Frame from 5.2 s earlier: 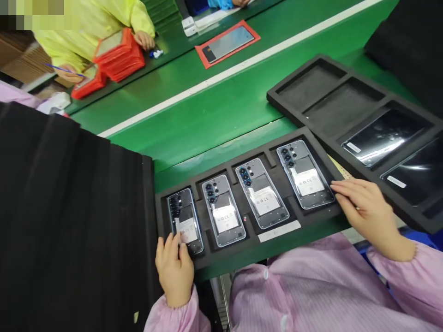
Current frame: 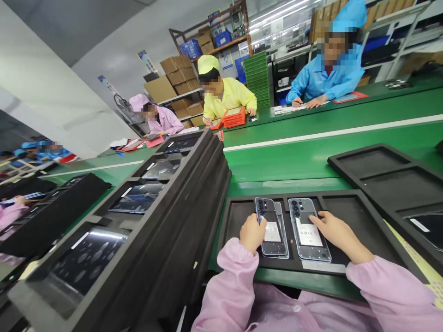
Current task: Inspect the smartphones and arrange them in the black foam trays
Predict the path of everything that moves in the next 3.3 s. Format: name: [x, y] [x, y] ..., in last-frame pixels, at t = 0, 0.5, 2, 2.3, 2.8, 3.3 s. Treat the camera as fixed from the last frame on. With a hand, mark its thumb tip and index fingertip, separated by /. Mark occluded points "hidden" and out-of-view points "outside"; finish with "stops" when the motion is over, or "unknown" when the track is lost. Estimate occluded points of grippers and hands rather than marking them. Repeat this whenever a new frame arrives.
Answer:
light blue smartphone: [269, 227] [274, 226] [319, 246] [309, 220] [305, 220] [303, 221]
light blue smartphone: [276, 231] [276, 230] [315, 241] [312, 223] [307, 225] [306, 226]
light blue smartphone: [310, 232] [316, 228] [311, 223] [321, 222] [314, 223] [313, 224]
light blue smartphone: [307, 228] [313, 224] [314, 231] [317, 221] [311, 224] [310, 224]
left hand: [262, 219]/[262, 221] [273, 209]/[271, 212] [310, 215]/[299, 207] [297, 200]/[304, 204] [302, 186]/[303, 188] [306, 194]/[307, 191]
right hand: [310, 213]/[313, 217] [315, 213]/[312, 206] [317, 234]/[313, 224] [314, 242]/[319, 230] [321, 240]/[311, 211] [325, 229]/[308, 213]

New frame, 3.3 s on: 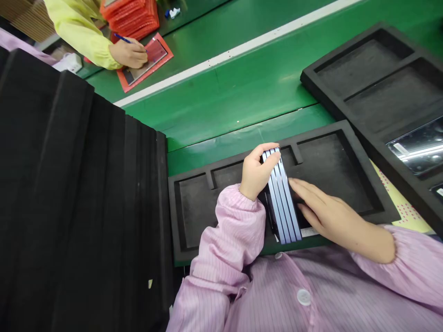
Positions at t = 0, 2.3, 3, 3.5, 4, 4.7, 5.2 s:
light blue smartphone: [276, 198] [322, 271] [319, 263] [310, 245] [278, 201] [272, 206] [270, 203]
light blue smartphone: [280, 197] [313, 266] [312, 263] [310, 246] [282, 196] [279, 203] [278, 203]
light blue smartphone: [289, 196] [329, 301] [328, 298] [321, 276] [297, 195] [296, 201] [295, 200]
light blue smartphone: [284, 196] [332, 302] [330, 295] [320, 271] [291, 199] [288, 203] [287, 201]
right hand: [305, 203]/[282, 188] outside/[327, 273] outside/[326, 268] [332, 316]/[321, 255] [315, 161]/[307, 149] [277, 165]/[266, 152] [280, 165]/[266, 151]

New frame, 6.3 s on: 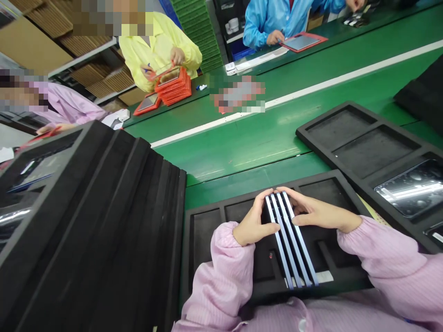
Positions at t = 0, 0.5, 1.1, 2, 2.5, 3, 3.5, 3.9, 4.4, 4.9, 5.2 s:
light blue smartphone: [279, 242] [278, 240] [311, 274] hidden hidden hidden hidden hidden hidden hidden hidden
light blue smartphone: [287, 241] [285, 239] [312, 271] hidden hidden hidden hidden hidden hidden hidden [268, 318]
light blue smartphone: [301, 239] [300, 238] [315, 269] outside outside [341, 299] [357, 247] [343, 253] stops
light blue smartphone: [293, 240] [292, 239] [315, 272] hidden hidden [296, 323] outside outside outside outside [313, 244]
left hand: [283, 229]/[273, 191] [279, 224]/[267, 202] [303, 279]/[284, 240] outside unknown
right hand: [289, 221]/[274, 191] [284, 221]/[278, 189] [310, 248]/[301, 200] unknown

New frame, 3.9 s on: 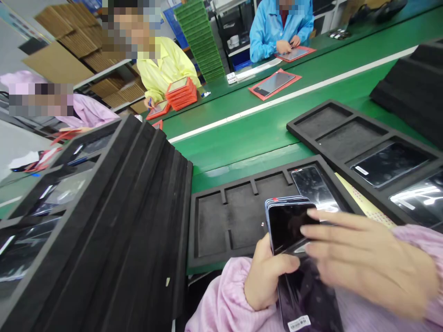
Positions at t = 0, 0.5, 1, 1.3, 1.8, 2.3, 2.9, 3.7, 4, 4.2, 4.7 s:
light blue smartphone: hidden hidden hidden hidden hidden hidden hidden [245, 266] [257, 262] [266, 263] [261, 249]
light blue smartphone: hidden hidden hidden [255, 247] [283, 260] [278, 252] [260, 242] [228, 216] stops
light blue smartphone: [305, 270] [289, 252] [277, 241] [290, 198] [267, 194] stops
left hand: [300, 265]/[299, 239] [280, 230]/[284, 226] [265, 224]/[271, 218] [248, 235]/[248, 232] [281, 260]/[281, 241] [275, 241]/[275, 234] [244, 228]/[252, 221] [243, 266]/[246, 247] [257, 263]/[262, 243] [270, 267]/[271, 250] [253, 231]/[257, 235]
right hand: [317, 258]/[305, 259] [309, 260]/[291, 268] [283, 210]/[287, 207] [286, 188]/[287, 186] [271, 197]/[267, 197] [307, 267]/[284, 274] [264, 210]/[270, 208] [232, 207]/[235, 208] [263, 216]/[261, 223] [263, 210]/[264, 217] [287, 260]/[268, 270]

